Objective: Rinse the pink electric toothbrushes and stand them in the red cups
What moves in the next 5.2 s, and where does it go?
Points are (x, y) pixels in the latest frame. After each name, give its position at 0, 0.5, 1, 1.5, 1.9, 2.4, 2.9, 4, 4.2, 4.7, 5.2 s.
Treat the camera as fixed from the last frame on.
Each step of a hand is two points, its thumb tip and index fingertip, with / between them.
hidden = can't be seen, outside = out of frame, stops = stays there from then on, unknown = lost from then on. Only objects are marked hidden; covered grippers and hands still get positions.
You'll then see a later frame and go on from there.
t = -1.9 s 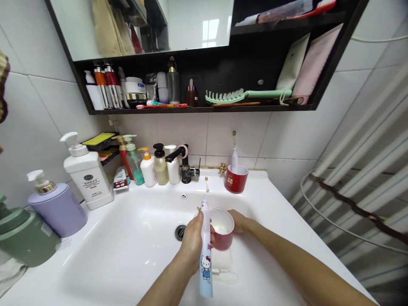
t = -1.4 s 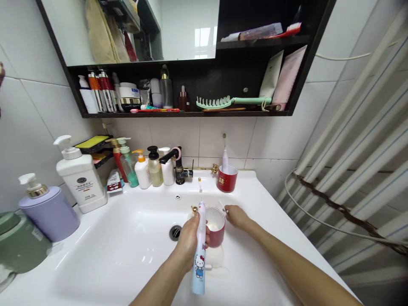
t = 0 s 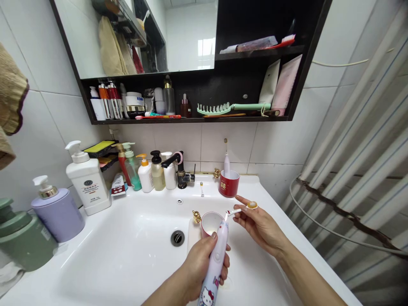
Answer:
pink Hello Kitty electric toothbrush: (215, 265) (218, 269) (218, 268) (218, 269) (217, 264) (217, 266) (196, 251) (197, 256) (198, 259) stops
toothbrush head with yellow bristles: (243, 209) (239, 207) (234, 204) (233, 207) (228, 204) (224, 202) (175, 188) (171, 199) (173, 198) (177, 196) (178, 196)
left hand: (213, 230)/(228, 248) (219, 236)/(234, 257) (216, 234)/(232, 255) (215, 231)/(233, 257) (215, 231)/(230, 252) (213, 232)/(228, 247) (182, 204)/(188, 203) (181, 205)/(184, 210) (181, 205)/(184, 209) (186, 206)/(190, 210) (186, 206)/(191, 212)
right hand: (242, 205)/(237, 196) (237, 206)/(231, 206) (235, 207)/(231, 207) (234, 209)/(230, 206) (230, 212)/(225, 212) (225, 211)/(221, 218) (193, 259)/(190, 254) (197, 261)/(197, 265) (195, 260)/(196, 265) (196, 257)/(195, 265) (196, 255)/(196, 264)

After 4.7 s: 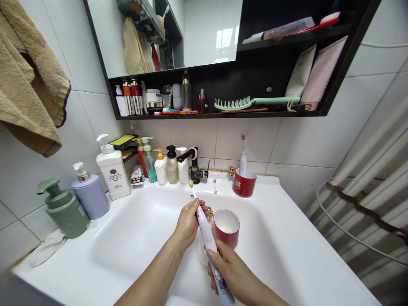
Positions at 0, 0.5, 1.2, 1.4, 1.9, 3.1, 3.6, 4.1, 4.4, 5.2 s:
pink Hello Kitty electric toothbrush: (212, 252) (212, 251) (217, 243) (229, 202) (232, 215) (281, 171) (284, 165) (282, 172) stops
pink and blue electric toothbrush: (243, 164) (243, 164) (243, 164) (243, 164) (243, 164) (243, 164) (243, 164) (234, 195) (241, 197) (231, 246)
red cup with gold handle: (226, 228) (226, 228) (226, 228) (226, 237) (233, 240) (284, 195) stops
red cup with gold handle: (244, 183) (244, 183) (244, 183) (244, 183) (244, 183) (244, 183) (251, 186) (234, 219) (226, 229) (230, 224)
toothbrush head with yellow bristles: (193, 189) (194, 189) (206, 179) (239, 158) (234, 182) (286, 147) stops
toothbrush head with pale yellow bristles: (243, 143) (243, 143) (243, 143) (243, 143) (243, 143) (243, 143) (243, 143) (240, 167) (261, 160) (208, 189)
left hand: (200, 200)/(204, 204) (200, 200)/(205, 206) (205, 204)/(211, 204) (215, 222)/(218, 216) (227, 239)/(234, 236) (279, 183)/(281, 187) (250, 187)/(253, 187) (232, 223)/(235, 224) (223, 233)/(226, 234) (217, 201)/(218, 204)
right hand: (209, 249)/(208, 256) (209, 246)/(209, 255) (214, 230)/(214, 240) (228, 203)/(225, 202) (233, 218)/(229, 216) (280, 179)/(279, 177) (281, 172)/(279, 170) (234, 198)/(233, 198) (240, 194)/(238, 194) (226, 238)/(223, 243)

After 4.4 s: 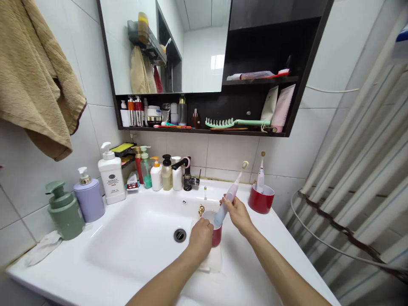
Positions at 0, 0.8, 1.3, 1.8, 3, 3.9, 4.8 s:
pink and blue electric toothbrush: (227, 202) (216, 245) (214, 248) (213, 248) (212, 251) (220, 238) (220, 235)
red cup with gold handle: (212, 229) (214, 222) stops
toothbrush head with pale yellow bristles: (242, 170) (198, 194) (195, 196) (194, 196) (192, 198) (213, 191) (214, 192)
left hand: (210, 232)/(212, 234) (204, 203)/(206, 206) (202, 204)/(204, 208) (201, 203)/(202, 208) (199, 204)/(201, 209) (214, 195)/(215, 200) unknown
right hand: (224, 197)/(222, 198) (211, 234)/(208, 239) (208, 236)/(205, 239) (207, 235)/(205, 240) (208, 235)/(206, 244) (221, 225)/(216, 231) (223, 226)/(218, 231)

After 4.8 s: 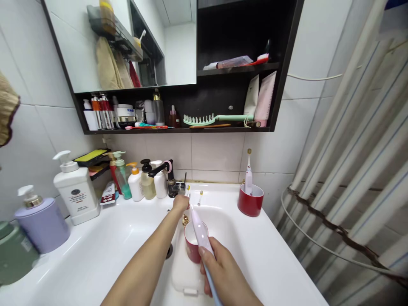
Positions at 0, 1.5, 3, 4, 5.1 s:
pink and blue electric toothbrush: (205, 251) (195, 270) (197, 271) (199, 218) (219, 175)
red cup with gold handle: (194, 243) (194, 243) (194, 243) (196, 251) (222, 194)
toothbrush head with dark bristles: hidden (174, 207) (182, 205) (199, 183) (219, 155)
right hand: (201, 246)/(197, 252) (188, 260)/(186, 268) (189, 255)/(187, 262) (195, 214)/(196, 218) (225, 186)/(226, 181)

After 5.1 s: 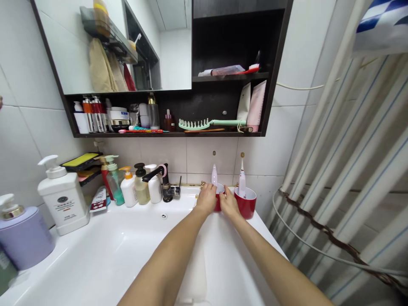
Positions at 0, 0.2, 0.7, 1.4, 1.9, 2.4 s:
pink Hello Kitty electric toothbrush: (242, 183) (242, 183) (242, 183) (242, 183) (202, 223) (169, 229)
red cup with gold handle: (245, 202) (245, 202) (245, 202) (243, 210) (198, 267) (185, 255)
toothbrush head with yellow bristles: (242, 161) (242, 161) (242, 161) (242, 161) (204, 192) (146, 187)
left hand: (215, 197)/(220, 192) (212, 193)/(206, 177) (194, 191)/(204, 195) (190, 230)/(193, 245) (205, 226)/(202, 210) (155, 208)/(157, 203)
right hand: (220, 190)/(221, 185) (223, 193)/(229, 179) (229, 192)/(215, 194) (242, 205)/(246, 210) (198, 265)/(199, 264) (186, 262)/(186, 263)

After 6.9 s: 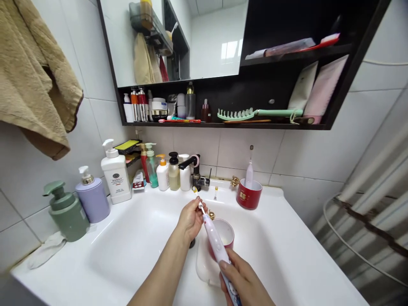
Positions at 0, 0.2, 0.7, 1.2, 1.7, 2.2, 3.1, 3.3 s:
pink Hello Kitty electric toothbrush: (220, 253) (218, 253) (221, 258) (223, 259) (225, 261) (224, 266) (222, 221) (234, 226)
red cup with gold handle: (222, 236) (222, 236) (222, 236) (222, 236) (222, 236) (222, 236) (221, 251) (234, 257)
toothbrush head with pale yellow bristles: (197, 196) (198, 195) (206, 195) (211, 194) (212, 195) (212, 195) (222, 187) (236, 193)
left hand: (200, 198)/(201, 201) (203, 198)/(201, 203) (211, 202)/(214, 210) (217, 205)/(219, 212) (217, 205)/(221, 212) (218, 207)/(221, 215) (216, 253)/(224, 250) (230, 256)/(239, 250)
right hand: (219, 256)/(215, 262) (218, 256)/(217, 264) (219, 256)/(216, 263) (220, 254)/(218, 262) (219, 253)/(216, 255) (218, 253)/(214, 259) (221, 223)/(220, 228) (233, 226)/(232, 233)

